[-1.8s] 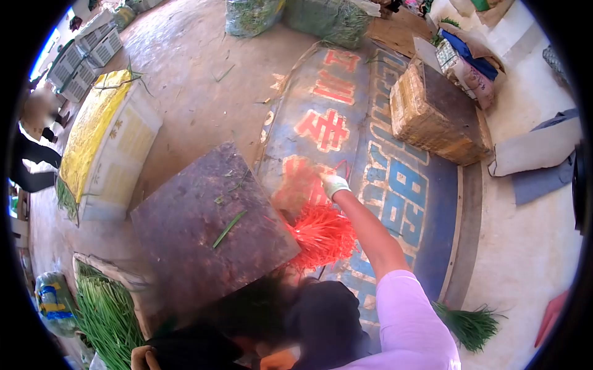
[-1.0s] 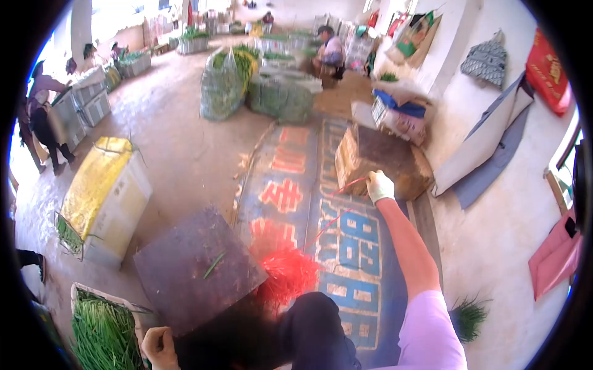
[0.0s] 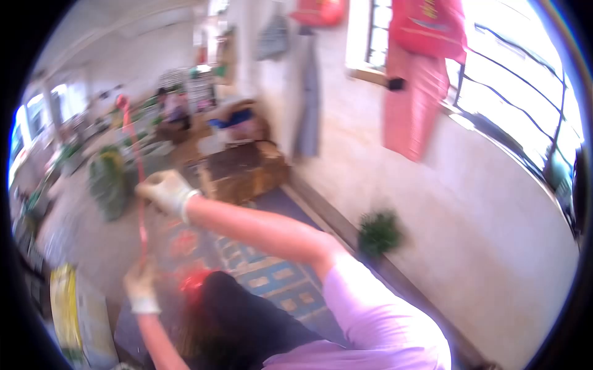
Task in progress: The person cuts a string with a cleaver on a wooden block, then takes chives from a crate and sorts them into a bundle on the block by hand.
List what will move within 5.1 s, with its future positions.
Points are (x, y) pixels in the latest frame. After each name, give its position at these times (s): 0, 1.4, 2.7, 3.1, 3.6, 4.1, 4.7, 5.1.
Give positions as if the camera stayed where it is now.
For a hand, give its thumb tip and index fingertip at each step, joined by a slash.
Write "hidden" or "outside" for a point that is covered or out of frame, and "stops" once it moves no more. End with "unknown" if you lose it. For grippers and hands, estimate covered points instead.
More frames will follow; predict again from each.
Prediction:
red plastic string: (140, 180) (135, 245) (127, 306) (144, 324) (131, 326) (140, 320) stops
steel cleaver: (484, 129) hidden (87, 282) (94, 274) (119, 305) (125, 300) (127, 302) (133, 303)
left hand: (149, 262)/(150, 260) (108, 223)/(110, 215) (145, 324)/(124, 306) (146, 322)/(156, 325) (140, 330)/(146, 331) (147, 325)/(151, 326) stops
right hand: (139, 188)/(143, 195) (486, 211)/(487, 210) (129, 317)/(130, 313) (137, 302)/(139, 299) (174, 300)/(172, 285) (178, 300)/(180, 287) (182, 303)/(182, 288) (185, 302)/(188, 289)

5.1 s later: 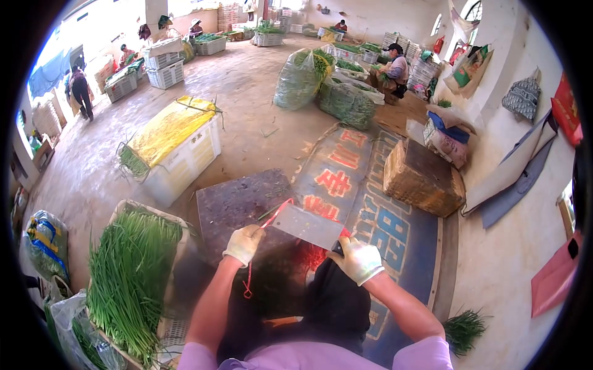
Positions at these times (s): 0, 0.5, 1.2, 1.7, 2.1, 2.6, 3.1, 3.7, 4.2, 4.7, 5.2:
red plastic string: (266, 224) (281, 231) (274, 221) (282, 215) (287, 210) (315, 210) (295, 211) (275, 212) (269, 205) (411, 219) (343, 193)
steel cleaver: (310, 228) (302, 232) (307, 213) (299, 205) (424, 192) hidden hidden hidden hidden hidden hidden
left hand: (261, 231)/(262, 234) (273, 239)/(271, 236) (269, 233)/(269, 233) (300, 254)/(300, 255) (271, 225)/(272, 229) (306, 218)/(303, 221) (286, 218)/(284, 220) (273, 217)/(276, 222) (267, 207)/(273, 213) (339, 214)/(329, 209) (278, 229)/(278, 224)
right hand: (331, 254)/(345, 246) (320, 258)/(335, 251) (327, 236)/(340, 230) (318, 225)/(331, 221) (423, 235)/(430, 232) unknown

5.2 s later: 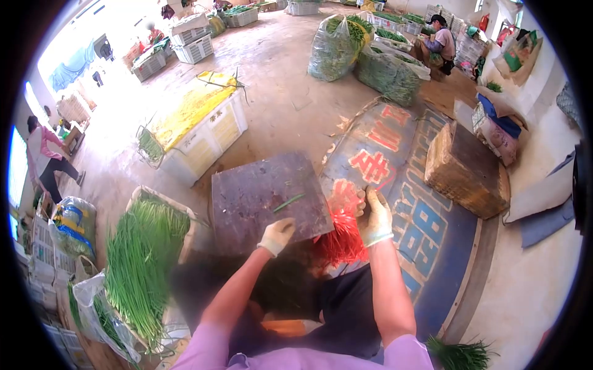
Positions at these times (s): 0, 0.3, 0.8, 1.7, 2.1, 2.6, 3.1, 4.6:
red plastic string: (368, 199) (384, 200) (348, 202) (289, 221) stops
bunch of green chives: hidden hidden hidden (138, 277) (138, 277) (130, 287) (133, 300) (137, 249)
short chive leaf piece: (288, 203) (257, 190) (214, 172) hidden hidden hidden hidden hidden
left hand: (292, 227)/(292, 220) (316, 195)/(321, 195) (211, 167)/(202, 165) (146, 248)/(141, 239) (147, 306)/(119, 305) (128, 314)/(117, 305) (123, 322)/(117, 316) (130, 306)/(128, 303)
right hand: (370, 189)/(368, 187) (368, 185)/(365, 186) (340, 169)/(338, 170) (252, 237)/(252, 235) (226, 245)/(227, 242) (142, 294)/(144, 289) (118, 318)/(126, 316) (114, 277)/(112, 286)

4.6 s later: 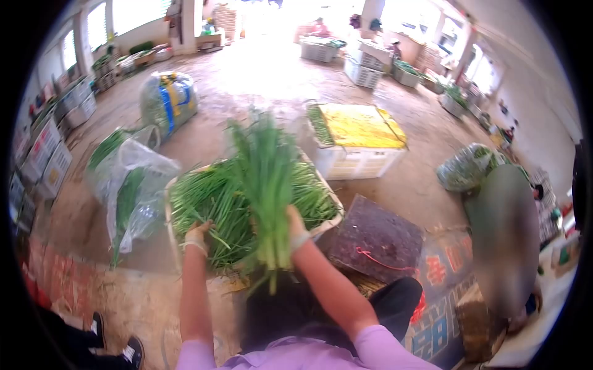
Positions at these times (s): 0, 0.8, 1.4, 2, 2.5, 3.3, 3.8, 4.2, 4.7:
bunch of green chives: (267, 190) (324, 217) (329, 203) (308, 182) (298, 181) (308, 188) (302, 188) (296, 178) (286, 179)
left hand: (207, 223)/(205, 218) (361, 223)/(369, 214) (386, 204)/(388, 204) (367, 181)/(365, 170) (349, 180)/(347, 168) (371, 197)/(372, 183) (343, 173)/(346, 175) (352, 175)/(357, 178) (337, 174)/(343, 172)
right hand: (283, 204)/(260, 205) (374, 288)/(359, 269) (375, 294)/(373, 276) (381, 253)/(383, 247) (369, 284)/(372, 282) (385, 252)/(398, 236) (372, 290)/(368, 285) (392, 261)/(396, 250) (378, 285)/(379, 272)

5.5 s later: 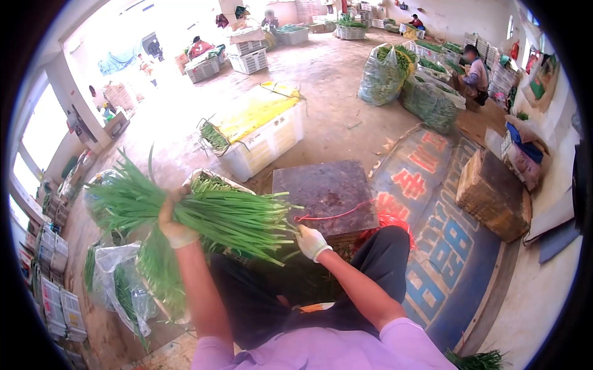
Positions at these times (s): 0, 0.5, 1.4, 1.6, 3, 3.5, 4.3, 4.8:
bunch of green chives: (195, 209) (193, 213) (191, 219) (189, 221) (192, 226) (182, 226) (185, 223) (188, 222)
left hand: (166, 197)/(175, 189) (163, 202)/(167, 197) (166, 208)/(168, 202) (163, 209)/(166, 205) (156, 221)/(157, 215) (154, 221)/(157, 212) (152, 205)/(157, 207) (155, 208)/(161, 208)
right hand: (297, 233)/(297, 230) (274, 219)/(278, 217) (283, 238)/(282, 236) (300, 226)/(304, 221) (309, 246)/(312, 237) (303, 253)/(303, 245) (315, 247)/(316, 240) (274, 230)/(273, 225)

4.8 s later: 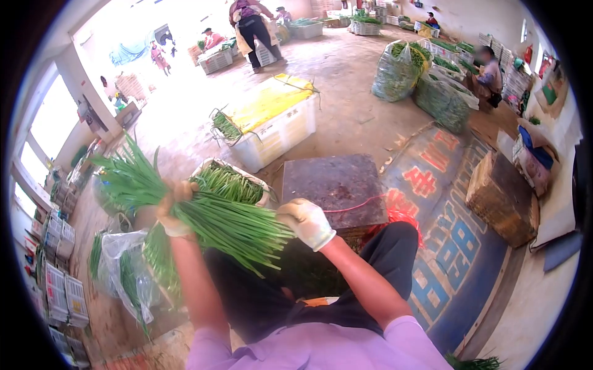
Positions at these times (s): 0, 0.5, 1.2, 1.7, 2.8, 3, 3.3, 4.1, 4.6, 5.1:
bunch of green chives: (196, 207) (202, 183) (211, 176) (197, 185) (221, 187) (224, 187) (222, 187) (206, 197) (221, 184) (228, 185)
left hand: (164, 192)/(170, 193) (159, 160)/(166, 159) (167, 161)/(174, 157) (156, 175)/(161, 170) (175, 177)/(181, 172) (179, 175)/(186, 169) (174, 176)/(182, 171) (162, 181)/(167, 181) (175, 174)/(182, 170) (184, 174)/(192, 169)
right hand: (282, 219)/(282, 213) (302, 225)/(304, 204) (273, 199)/(267, 197) (296, 228)/(299, 215) (282, 194)/(278, 191) (284, 195)/(280, 192) (292, 195)/(289, 193) (303, 193)/(301, 192) (242, 235)/(252, 209) (260, 214)/(256, 215)

